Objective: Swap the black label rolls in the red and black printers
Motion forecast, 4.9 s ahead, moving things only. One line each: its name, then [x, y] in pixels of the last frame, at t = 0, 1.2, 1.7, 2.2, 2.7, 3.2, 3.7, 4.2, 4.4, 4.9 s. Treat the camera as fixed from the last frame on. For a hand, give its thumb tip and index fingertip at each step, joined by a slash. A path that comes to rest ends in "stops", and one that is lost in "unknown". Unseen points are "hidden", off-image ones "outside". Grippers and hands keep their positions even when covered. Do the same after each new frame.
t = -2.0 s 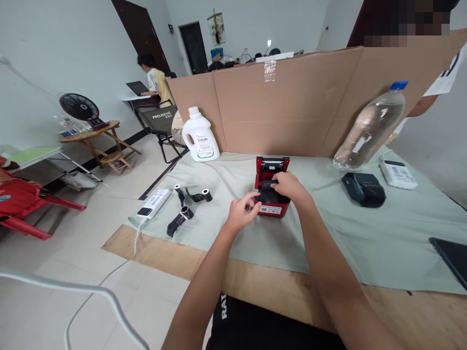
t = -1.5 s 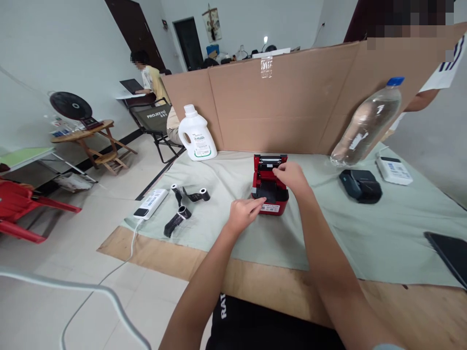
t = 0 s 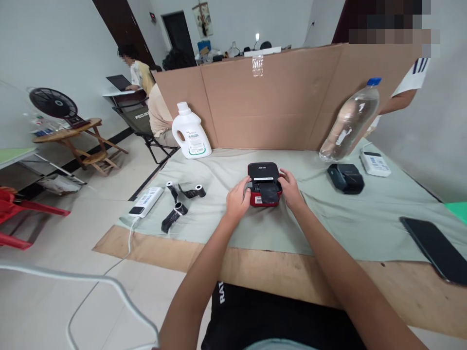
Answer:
red and black label printer: [263, 185] [195, 162] stops
small black label printer: [346, 178] [346, 178] [346, 178] [342, 175] [280, 178] [263, 181] [264, 184] [263, 186] stops
left hand: [248, 191]/[250, 179] [182, 160]/[185, 160] [211, 179]/[210, 171] [266, 200]/[266, 190] [264, 196]/[265, 187] [252, 192]/[255, 180] [254, 193]/[255, 180] [250, 193]/[256, 181] stops
right hand: [277, 178]/[278, 171] [197, 172]/[201, 156] [302, 168]/[307, 156] [336, 181]/[358, 174] [274, 185]/[297, 171] [256, 190]/[275, 170] [260, 185]/[270, 171] [257, 188]/[271, 173] [258, 190]/[271, 173] [263, 181]/[271, 172]

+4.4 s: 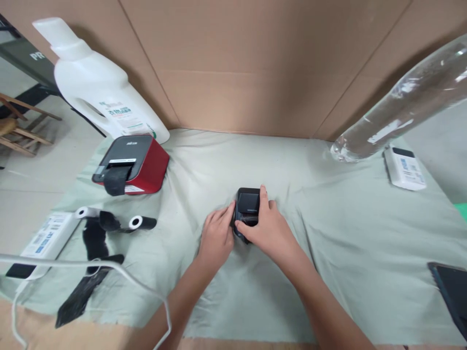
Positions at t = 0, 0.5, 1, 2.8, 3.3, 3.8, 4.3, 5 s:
small black label printer: [247, 212] [251, 217] [251, 218] [245, 229] [242, 214] [244, 215] [239, 215] [253, 234]
black label roll: hidden hidden [252, 216] [199, 205] [160, 203] [159, 199] stops
black label roll: [141, 223] [141, 223] [141, 223] [141, 223] [141, 223] [135, 225] [157, 217] [236, 216]
left hand: [226, 224]/[236, 201] [226, 227]/[238, 201] [241, 224]/[236, 200] [241, 238]/[247, 211] [248, 237]/[247, 210] [251, 237]/[250, 207] [246, 241]/[245, 213] [248, 239]/[247, 215]
right hand: [239, 221]/[261, 186] [247, 210]/[262, 184] [257, 194]/[259, 181] [192, 191]/[210, 178] [153, 198]/[154, 189] [128, 232]/[126, 226] [156, 240]/[148, 209] [233, 231]/[237, 177]

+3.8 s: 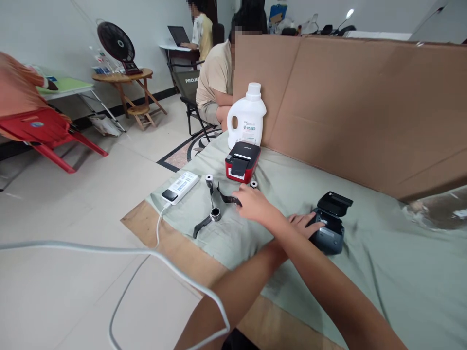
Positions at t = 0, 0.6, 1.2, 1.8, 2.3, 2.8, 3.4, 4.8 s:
small black label printer: [328, 225] [340, 221] [348, 240] [351, 240] [369, 244] [409, 254] [409, 254] [358, 242]
black label roll: [236, 200] [277, 198] [332, 220] [341, 211] [330, 211] [333, 223] [326, 227] hidden
left hand: [319, 248]/[323, 225] [320, 247]/[323, 225] [315, 249]/[319, 229] [317, 251]/[323, 225] [328, 242]/[316, 216] [326, 240]/[311, 241] [332, 251]/[314, 258] [324, 256]/[316, 266]
right hand: [240, 202]/[236, 198] [289, 210]/[284, 190] [348, 224]/[345, 194] [358, 216]/[354, 206] [364, 215]/[352, 206] [357, 220]/[347, 214] [337, 221]/[330, 214] [331, 227]/[331, 217]

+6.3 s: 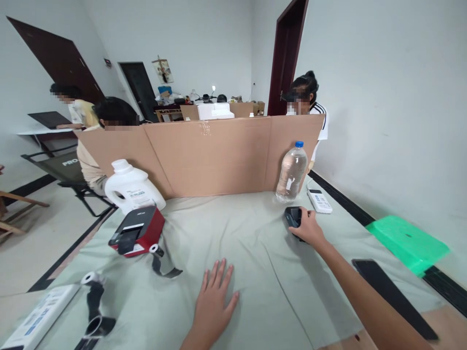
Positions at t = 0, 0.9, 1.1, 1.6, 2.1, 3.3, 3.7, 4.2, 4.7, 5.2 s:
red and black label printer: [137, 231] [137, 231] [137, 231] [136, 232] [179, 218] [220, 249] [219, 248] [219, 247] [220, 247] [219, 243]
left hand: [234, 291]/[233, 266] [164, 270]/[169, 260] [104, 259]/[103, 252] [115, 235]/[120, 235] [153, 230]/[157, 226] [198, 255]/[202, 248] [202, 252]/[204, 244] [202, 251]/[201, 242] [202, 252]/[205, 252] [198, 254]/[205, 251]
right hand: [291, 226]/[299, 210] [240, 226]/[242, 210] [195, 244]/[193, 229] unknown

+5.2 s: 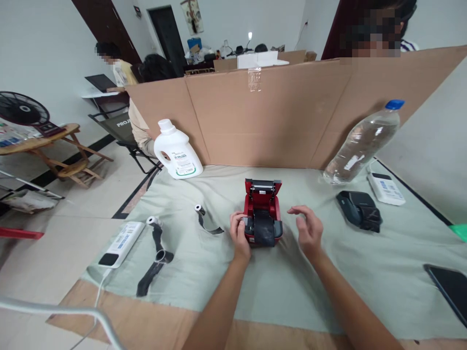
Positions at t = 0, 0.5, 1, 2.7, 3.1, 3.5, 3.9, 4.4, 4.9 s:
black label roll: [263, 224] [264, 221] [262, 220] [159, 214] [178, 222] [174, 221] stops
black label roll: [154, 224] [154, 224] [154, 224] [154, 224] [154, 224] [150, 226] [177, 218] [265, 210] [263, 213]
right hand: [293, 216]/[287, 210] [262, 212]/[260, 211] [262, 206]/[257, 209] [157, 205]/[157, 201] [169, 219]/[170, 214] [149, 223]/[148, 220] [180, 217]/[185, 212] [270, 204]/[268, 200] [269, 205]/[267, 202]

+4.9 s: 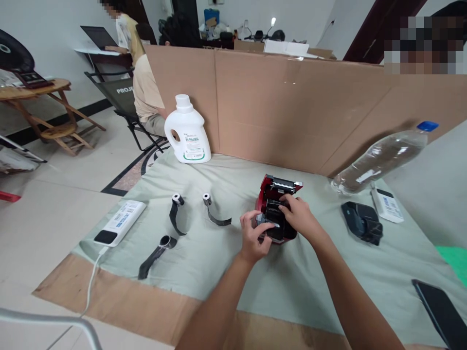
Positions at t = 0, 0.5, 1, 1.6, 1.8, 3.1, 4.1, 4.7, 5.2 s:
red and black label printer: [278, 210] [277, 211] [277, 216] [278, 215] [278, 217] [274, 215] [274, 216] [276, 217] [203, 176]
black label roll: [177, 206] [177, 206] [177, 206] [177, 206] [177, 206] [179, 203] [176, 226] stops
left hand: [265, 233]/[274, 226] [267, 231]/[274, 226] [270, 237]/[276, 233] [264, 224]/[266, 211] [264, 226]/[264, 209] [193, 215]/[185, 215] [176, 214]/[168, 221] [262, 214]/[263, 207] [186, 171]/[192, 179]
right hand: [281, 205]/[278, 202] [284, 205]/[281, 207] [295, 207]/[293, 206] [289, 215]/[293, 200] [294, 214]/[293, 203] [297, 221]/[290, 211] [295, 221]/[289, 212] [279, 242]/[289, 216] [211, 194]/[219, 172]

